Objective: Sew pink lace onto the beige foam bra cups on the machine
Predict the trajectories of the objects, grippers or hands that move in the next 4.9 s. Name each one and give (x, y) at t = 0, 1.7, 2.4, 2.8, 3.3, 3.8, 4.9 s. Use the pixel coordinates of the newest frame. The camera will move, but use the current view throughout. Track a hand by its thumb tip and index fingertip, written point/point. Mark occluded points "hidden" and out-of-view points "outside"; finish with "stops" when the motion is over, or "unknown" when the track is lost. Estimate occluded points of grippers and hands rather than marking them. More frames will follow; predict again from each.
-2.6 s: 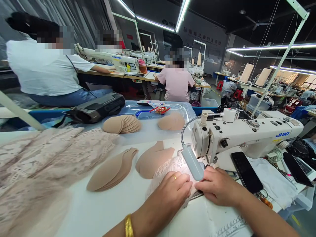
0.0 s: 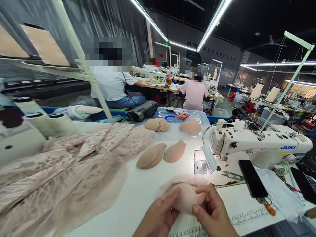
beige foam bra cup with pink lace: (185, 196) (208, 198) (210, 193) (213, 194) (212, 194) (207, 189) (206, 177)
right hand: (192, 210)/(193, 195) (208, 187)/(205, 195) (216, 178)/(210, 180) (217, 176)/(210, 178) (218, 175)/(210, 177) (219, 178)/(215, 184) (223, 168)/(216, 168)

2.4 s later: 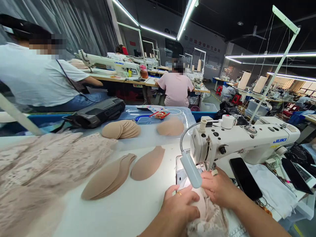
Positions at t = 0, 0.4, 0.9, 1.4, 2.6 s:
beige foam bra cup with pink lace: (200, 206) (203, 207) (202, 207) (196, 204) (193, 190)
left hand: (186, 227)/(195, 224) (189, 225)/(199, 224) (181, 221)/(193, 221) (172, 204)/(180, 210) (176, 191)/(185, 195)
right hand: (206, 185)/(199, 191) (207, 183)/(198, 188) (208, 182)/(199, 187) (209, 185)/(204, 195) (213, 174)/(205, 176)

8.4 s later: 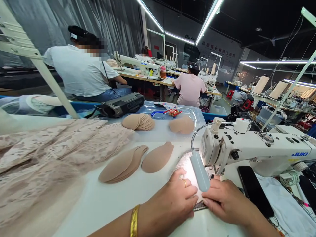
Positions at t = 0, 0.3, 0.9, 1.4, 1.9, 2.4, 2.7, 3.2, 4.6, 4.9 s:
beige foam bra cup with pink lace: (188, 172) (189, 169) (185, 159) stops
pink lace piece: hidden hidden hidden outside outside outside (139, 230) outside (164, 226) (165, 198)
beige foam bra cup: (118, 166) (118, 166) (118, 166) (118, 166) (118, 166) (118, 166) (125, 167) (139, 215) outside (155, 205)
left hand: (194, 211)/(190, 207) (193, 195)/(190, 198) (181, 213)/(186, 204) outside (129, 213)/(114, 225) (125, 236)/outside (129, 173)/(133, 165) (149, 192)/(151, 199) (168, 220)/(154, 231) (151, 201)/(141, 223)
right hand: (206, 199)/(207, 207) (209, 190)/(209, 197) (199, 215)/(189, 220) unknown

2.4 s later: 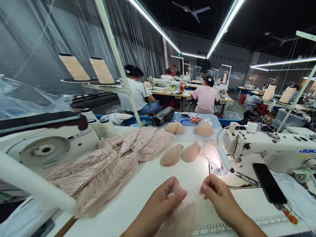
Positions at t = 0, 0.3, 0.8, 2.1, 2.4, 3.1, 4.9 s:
pink lace piece: (185, 209) (189, 188) (187, 192) (207, 178) (205, 166) (196, 172) (200, 166)
beige foam bra cup: (170, 155) (173, 155) (189, 178) (202, 187) (201, 168) (201, 172) (207, 169)
left hand: (187, 184)/(173, 195) (177, 158)/(177, 154) (193, 166)/(193, 172) (208, 177)/(202, 181) (196, 169)/(193, 178) (211, 180)/(208, 188) (214, 171)/(216, 176)
right hand: (200, 183)/(203, 191) (205, 175)/(207, 182) (212, 169)/(206, 177) (227, 178)/(215, 178) (218, 172)/(213, 172) (226, 178)/(220, 179) (230, 177)/(227, 179)

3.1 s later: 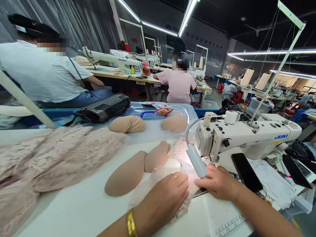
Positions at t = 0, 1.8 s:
pink lace piece: (163, 184) (169, 173)
beige foam bra cup: (170, 183) (179, 176)
left hand: (184, 190)/(181, 200) (189, 176)/(192, 181)
right hand: (204, 181)/(196, 185) (208, 178)/(205, 181)

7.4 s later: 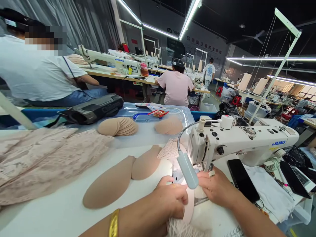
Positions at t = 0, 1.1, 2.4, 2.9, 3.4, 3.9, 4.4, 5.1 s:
pink lace piece: (184, 221) (190, 204) (186, 184) (181, 180) (183, 188) (184, 185) (185, 182) (184, 182)
beige foam bra cup: (184, 205) (184, 195) (181, 178) (181, 181) (185, 194) (187, 190) (187, 186) (187, 187)
right hand: (206, 183)/(197, 191) (205, 189)/(194, 196) (207, 178)/(200, 177) (197, 198)/(189, 184) (206, 186)/(194, 185) (205, 186)/(193, 183) (206, 183)/(194, 176) (210, 179)/(200, 176)

